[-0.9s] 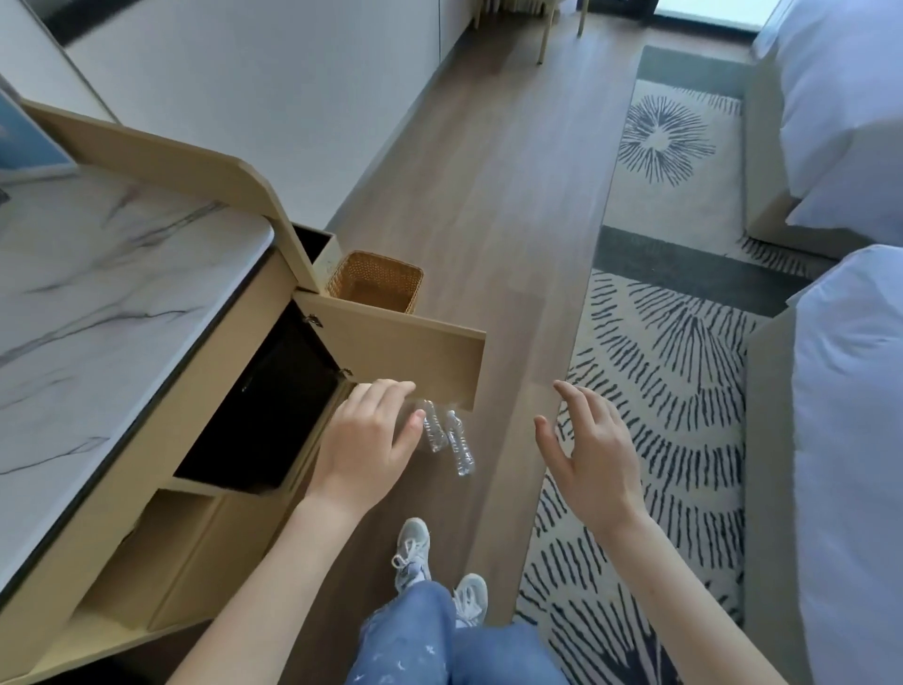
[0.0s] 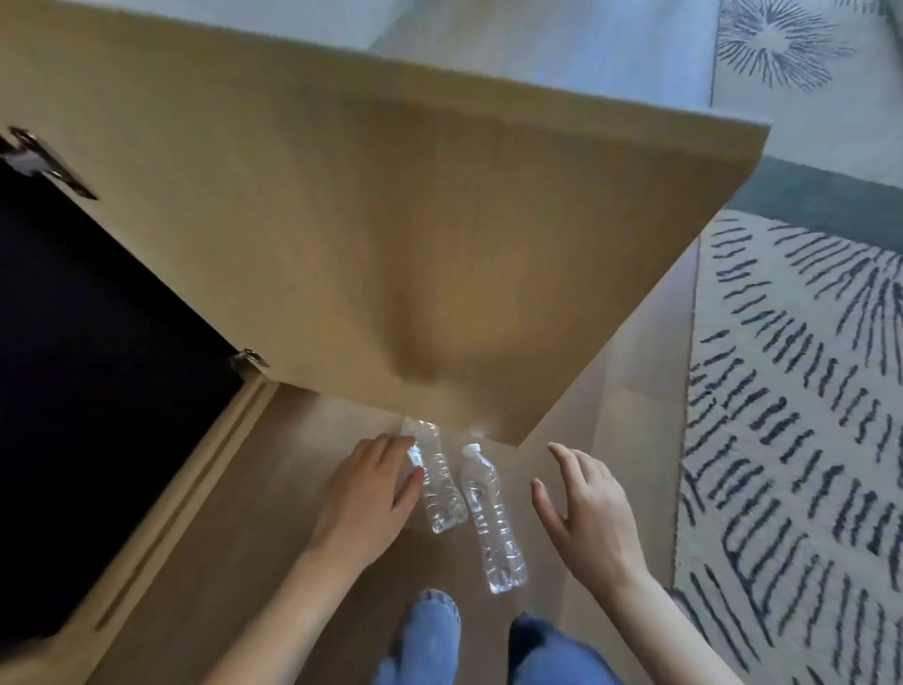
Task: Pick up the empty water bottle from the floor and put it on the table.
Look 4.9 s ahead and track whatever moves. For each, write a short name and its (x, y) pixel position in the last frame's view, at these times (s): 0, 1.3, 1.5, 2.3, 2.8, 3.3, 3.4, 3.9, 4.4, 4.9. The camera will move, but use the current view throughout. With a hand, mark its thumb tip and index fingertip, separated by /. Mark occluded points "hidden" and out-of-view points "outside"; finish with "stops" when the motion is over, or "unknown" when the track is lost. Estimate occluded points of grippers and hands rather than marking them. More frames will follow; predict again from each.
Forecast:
empty clear plastic bottle: (437, 480) (429, 491) (415, 519) hidden hidden hidden hidden hidden hidden hidden
empty clear plastic bottle: (492, 520) (501, 523) (506, 552) hidden hidden hidden hidden hidden hidden hidden
left hand: (416, 471)/(411, 446) (452, 518)/(428, 517) (433, 565)/(407, 553) unknown
right hand: (535, 492)/(551, 456) (492, 553)/(517, 548) (496, 591)/(525, 585) unknown

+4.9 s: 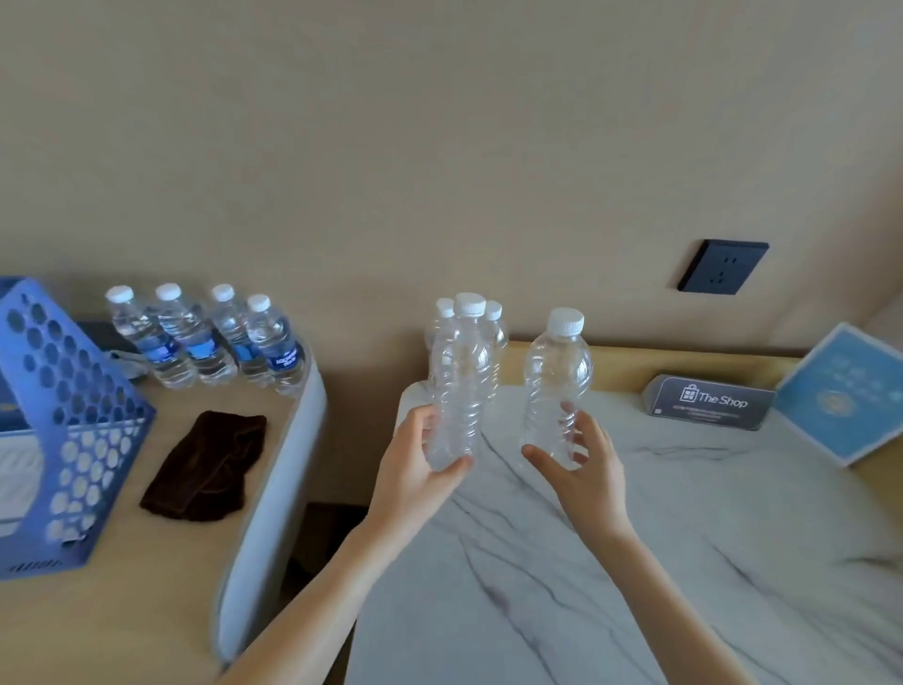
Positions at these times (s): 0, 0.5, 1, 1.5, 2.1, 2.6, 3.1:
empty clear plastic bottle: (460, 384) (533, 357) stops
empty clear plastic bottle: (556, 388) (583, 354) (580, 363) stops
left hand: (473, 459)/(449, 415) (540, 415)/(514, 384) (536, 404)/(515, 377) (533, 396)/(510, 366) (536, 404)/(511, 377) (502, 492)/(490, 444) outside
right hand: (524, 449)/(556, 407) (562, 398)/(583, 371) (555, 401)/(572, 377) (553, 397)/(568, 377) (558, 399)/(585, 373) (553, 484)/(572, 446) outside

